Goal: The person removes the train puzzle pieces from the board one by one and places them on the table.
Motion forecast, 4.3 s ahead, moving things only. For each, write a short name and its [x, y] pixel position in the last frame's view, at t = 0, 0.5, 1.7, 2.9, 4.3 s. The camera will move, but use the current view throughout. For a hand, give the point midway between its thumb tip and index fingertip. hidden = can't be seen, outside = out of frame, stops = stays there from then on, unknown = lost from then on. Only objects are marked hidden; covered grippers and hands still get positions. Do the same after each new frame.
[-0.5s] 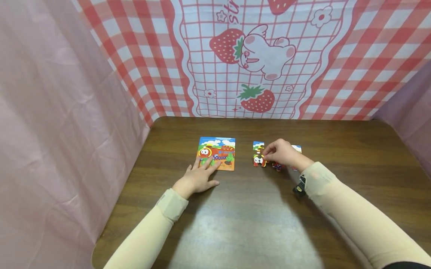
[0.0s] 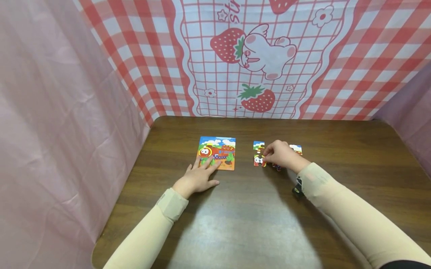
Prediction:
right hand: [266, 158] [267, 160] [245, 156] [227, 159] [228, 158]

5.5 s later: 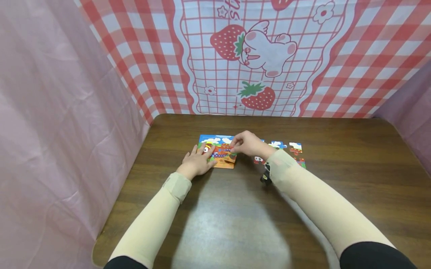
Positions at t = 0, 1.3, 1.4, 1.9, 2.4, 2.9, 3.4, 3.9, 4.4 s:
corner puzzle piece with cactus and rock: [229, 156] [274, 162] [276, 162] [288, 171] [300, 179] [301, 179] stops
right hand: [235, 150] [279, 155] [282, 157] [293, 164] [302, 173] [302, 173] [302, 173] [302, 174] [299, 166]

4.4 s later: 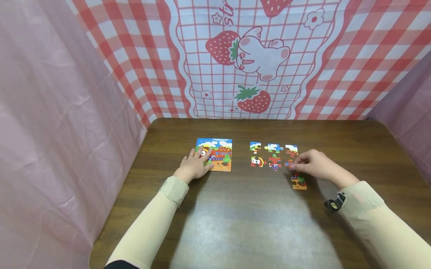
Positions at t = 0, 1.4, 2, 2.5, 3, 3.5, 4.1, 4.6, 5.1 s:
right hand: [295, 168] [226, 153] [218, 161] stops

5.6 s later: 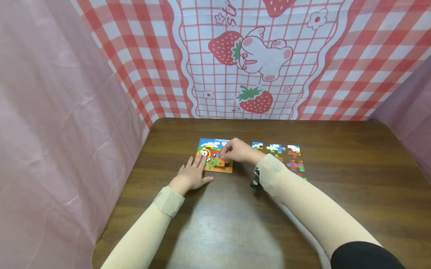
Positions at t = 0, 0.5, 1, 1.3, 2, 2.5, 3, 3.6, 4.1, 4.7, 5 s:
edge puzzle piece with small cactus and sand: [218, 161] [234, 160] [253, 158] [260, 160] [273, 166] [278, 178] [280, 179] stops
right hand: [225, 158] [241, 157] [260, 156] [267, 157] [279, 163] [283, 174] [286, 177] [285, 176] [285, 176] [278, 166] [270, 164]

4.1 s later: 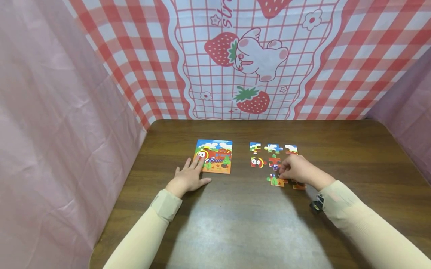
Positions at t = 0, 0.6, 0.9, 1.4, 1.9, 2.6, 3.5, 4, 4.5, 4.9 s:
right hand: [283, 176] [276, 166] [267, 164] [251, 164] [228, 163] [207, 160] [207, 158] [205, 157] [205, 157] [207, 155]

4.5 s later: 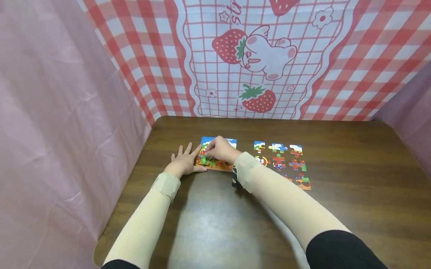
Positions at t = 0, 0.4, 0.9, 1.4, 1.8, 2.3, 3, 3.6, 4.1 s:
corner puzzle piece with green bush: [205, 160] [208, 158] [219, 155] [231, 157] [245, 161] [255, 166] [261, 176] stops
right hand: [209, 154] [212, 152] [224, 150] [236, 152] [249, 156] [260, 162] [267, 171] stops

